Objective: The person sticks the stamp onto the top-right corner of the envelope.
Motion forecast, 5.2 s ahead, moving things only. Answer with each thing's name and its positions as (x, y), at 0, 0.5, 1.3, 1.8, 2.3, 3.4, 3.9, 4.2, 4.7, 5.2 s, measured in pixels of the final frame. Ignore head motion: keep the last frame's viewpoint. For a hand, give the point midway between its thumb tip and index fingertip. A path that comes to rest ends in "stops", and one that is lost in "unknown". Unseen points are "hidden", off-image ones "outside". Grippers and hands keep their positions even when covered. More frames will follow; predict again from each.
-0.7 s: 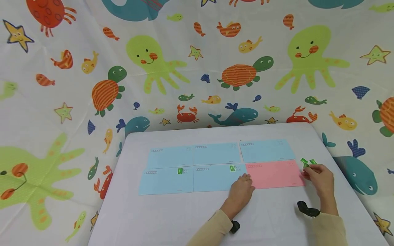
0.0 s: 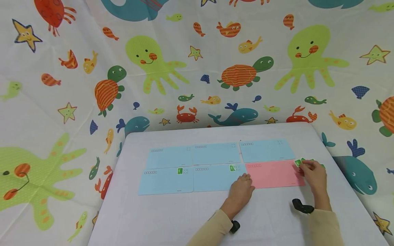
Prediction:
green postage stamp: (299, 163) (294, 163) (288, 164) stops
right hand: (301, 164) (296, 164) (289, 164) (288, 165) (287, 166) (287, 166) (289, 165) (290, 165) (296, 163) (303, 162)

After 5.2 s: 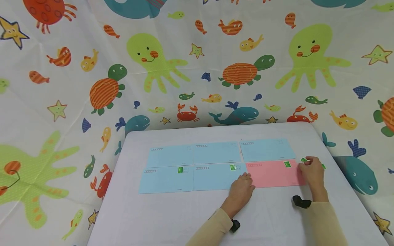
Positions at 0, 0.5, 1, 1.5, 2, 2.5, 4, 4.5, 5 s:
left hand: (250, 184) (251, 184) (251, 184) (250, 183) (251, 183) (251, 184) (248, 169) (244, 163) (241, 162)

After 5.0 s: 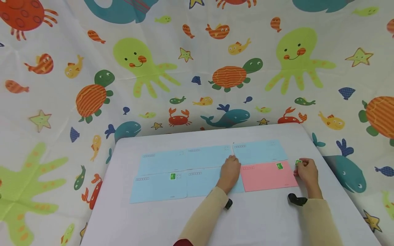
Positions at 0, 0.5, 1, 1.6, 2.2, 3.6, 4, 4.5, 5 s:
green postage stamp: (298, 163) (298, 162) (296, 162) (295, 160) (293, 155) (282, 142) (277, 141) (273, 142) (269, 143)
right hand: (301, 162) (300, 161) (299, 161) (297, 160) (294, 156) (285, 142) (279, 141) (275, 141) (271, 143)

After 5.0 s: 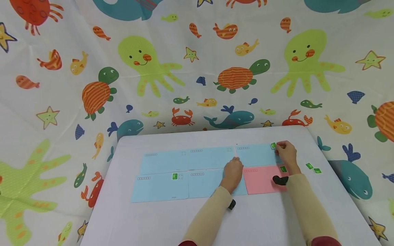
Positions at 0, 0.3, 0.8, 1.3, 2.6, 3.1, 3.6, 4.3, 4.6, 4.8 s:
left hand: (238, 166) (238, 166) (238, 166) (238, 166) (238, 167) (238, 166) (239, 166) (236, 162) (231, 160) (229, 159)

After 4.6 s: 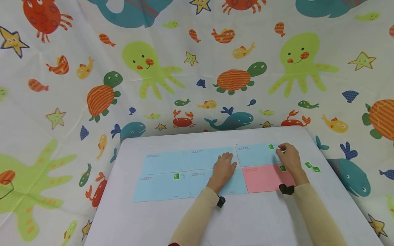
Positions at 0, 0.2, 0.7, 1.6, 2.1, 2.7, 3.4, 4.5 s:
left hand: (231, 159) (228, 158) (218, 158) (200, 159) (193, 162) (190, 165) stops
right hand: (275, 149) (277, 150) (283, 152) (297, 157) (307, 160) (317, 163) (320, 169) (318, 168)

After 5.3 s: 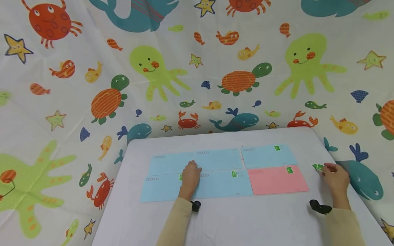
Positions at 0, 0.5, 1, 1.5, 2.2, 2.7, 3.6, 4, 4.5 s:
green postage stamp: (321, 167) (319, 163) (317, 161) (312, 157) (304, 152) (297, 151) (284, 151) (278, 150) (269, 150)
right hand: (326, 167) (323, 164) (320, 162) (314, 158) (306, 154) (298, 153) (284, 151) (278, 150) (269, 149)

